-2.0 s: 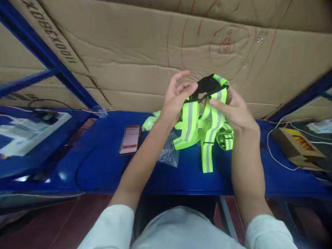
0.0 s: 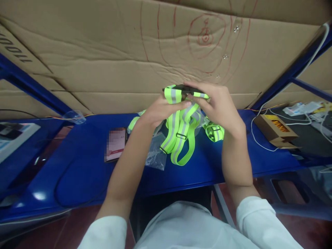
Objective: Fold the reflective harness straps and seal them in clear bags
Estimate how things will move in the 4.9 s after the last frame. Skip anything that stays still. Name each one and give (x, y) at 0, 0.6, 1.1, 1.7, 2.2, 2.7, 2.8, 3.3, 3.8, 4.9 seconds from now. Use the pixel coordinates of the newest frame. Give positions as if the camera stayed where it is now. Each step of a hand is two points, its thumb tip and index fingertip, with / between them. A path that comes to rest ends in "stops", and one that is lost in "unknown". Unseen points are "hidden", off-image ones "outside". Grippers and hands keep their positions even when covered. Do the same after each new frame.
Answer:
neon green reflective harness: (182, 121) (183, 123) (187, 120) (181, 120) (181, 124) (183, 124) (186, 123) (192, 116) (182, 123) (185, 120)
left hand: (193, 107)/(192, 97) (199, 118)/(200, 114) (200, 126)/(197, 125) (192, 111)/(191, 102) (193, 118)/(190, 115) (197, 113)/(197, 109) (199, 114)/(200, 110) (208, 122)/(204, 124) (198, 121)/(197, 125) (193, 130)/(198, 127)
right hand: (187, 99)/(180, 88) (192, 99)/(194, 106) unknown

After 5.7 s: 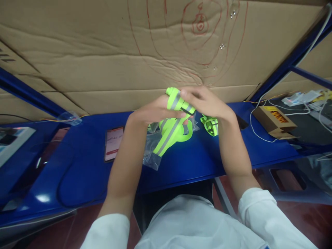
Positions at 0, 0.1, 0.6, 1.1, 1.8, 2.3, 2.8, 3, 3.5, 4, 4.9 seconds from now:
neon green reflective harness: (175, 116) (175, 116) (185, 115) (189, 109) (198, 108) (198, 106) (187, 108) (184, 101) (178, 102) (182, 104) (187, 97)
left hand: (189, 117)/(189, 116) (190, 116)/(189, 114) (193, 122)/(198, 111) (192, 126)/(195, 111) (201, 124)/(203, 115) (206, 123)/(204, 119) (196, 124)/(196, 114) (195, 117)/(193, 106) (192, 117)/(190, 108) (193, 112)/(192, 107) (191, 90)/(195, 107)
right hand: (176, 95)/(177, 103) (171, 107)/(173, 103) (177, 95)/(181, 87) (190, 80)/(194, 90) (201, 72)/(201, 74) (202, 74)/(201, 75) (186, 80)/(188, 85) (198, 66)/(193, 70) (176, 111)/(173, 72) (179, 103)/(172, 71) (198, 65)/(194, 75)

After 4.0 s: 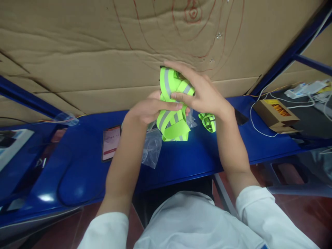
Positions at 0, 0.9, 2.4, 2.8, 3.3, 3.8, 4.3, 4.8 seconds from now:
neon green reflective harness: (174, 100) (179, 92) (176, 101) (181, 100) (182, 97) (176, 101) (168, 109) (184, 102)
left hand: (186, 108)/(186, 103) (182, 85)/(189, 102) (187, 105)/(185, 93) (193, 110)/(196, 98) (197, 111)/(196, 97) (191, 115)/(191, 110) (183, 116)/(185, 107) unknown
right hand: (171, 99)/(162, 64) (189, 56)/(186, 68) (168, 85)/(173, 66) (179, 68)/(183, 62) (181, 68)/(187, 59) (180, 61)/(181, 62) (164, 107)/(146, 62) (176, 99)/(166, 66)

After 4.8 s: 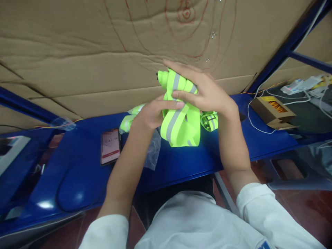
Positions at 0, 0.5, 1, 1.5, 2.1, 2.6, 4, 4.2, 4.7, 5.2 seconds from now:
neon green reflective harness: (179, 102) (184, 93) (180, 89) (173, 89) (170, 95) (173, 100) (156, 84) (154, 85) (160, 83) (176, 68)
right hand: (171, 100)/(159, 66) (180, 79)/(172, 57) (175, 71)/(173, 66) (175, 60)/(168, 76) (165, 69)/(162, 81) (171, 83)/(170, 82) unknown

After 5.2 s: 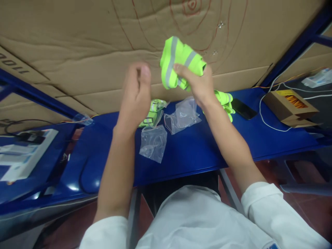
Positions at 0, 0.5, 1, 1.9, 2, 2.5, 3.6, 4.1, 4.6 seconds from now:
neon green reflective harness: (180, 64) (175, 126) (182, 142) (187, 128) (189, 120) (188, 121) (187, 122) (182, 128) (181, 133)
clear zip bag: (153, 143) (162, 153) (160, 153) (161, 147) (159, 140) (158, 135) (160, 137) (161, 144) (161, 145)
left hand: (157, 84)/(155, 89) (165, 166)/(166, 157) (152, 162)/(152, 162) (155, 154)/(153, 143) (144, 149)/(143, 149) (150, 148)/(138, 137) (174, 147)/(160, 122) (173, 154)/(161, 129) (174, 153)/(165, 129)
right hand: (172, 66)/(174, 56) (173, 129)/(171, 123) (180, 146)/(173, 140) (185, 130)/(179, 127) (187, 114)/(183, 116) (184, 119)/(181, 119) (183, 123)/(182, 117) (178, 129)/(179, 123) (178, 134)/(178, 130)

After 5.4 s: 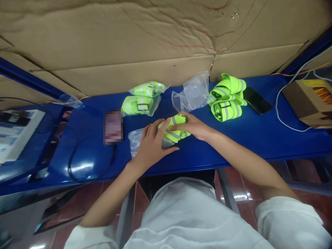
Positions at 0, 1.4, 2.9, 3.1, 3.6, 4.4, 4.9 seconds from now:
neon green reflective harness: (175, 129) (171, 127) (154, 128) (149, 129) (158, 141) (159, 141) (164, 142)
clear zip bag: (148, 140) (147, 139) (159, 126) (157, 126) (160, 138) (161, 138) (166, 138)
left hand: (178, 147)/(169, 120) (177, 141)/(164, 111) (184, 127)/(174, 108) (184, 126)/(174, 109) (169, 119)/(168, 114) (153, 122)/(157, 126) (159, 121)/(161, 115)
right hand: (169, 130)/(175, 120) (168, 125)/(169, 114) (170, 126)/(173, 126) (174, 118)/(173, 136) (173, 126)/(178, 126) (181, 130)/(181, 126) (181, 118)/(184, 117)

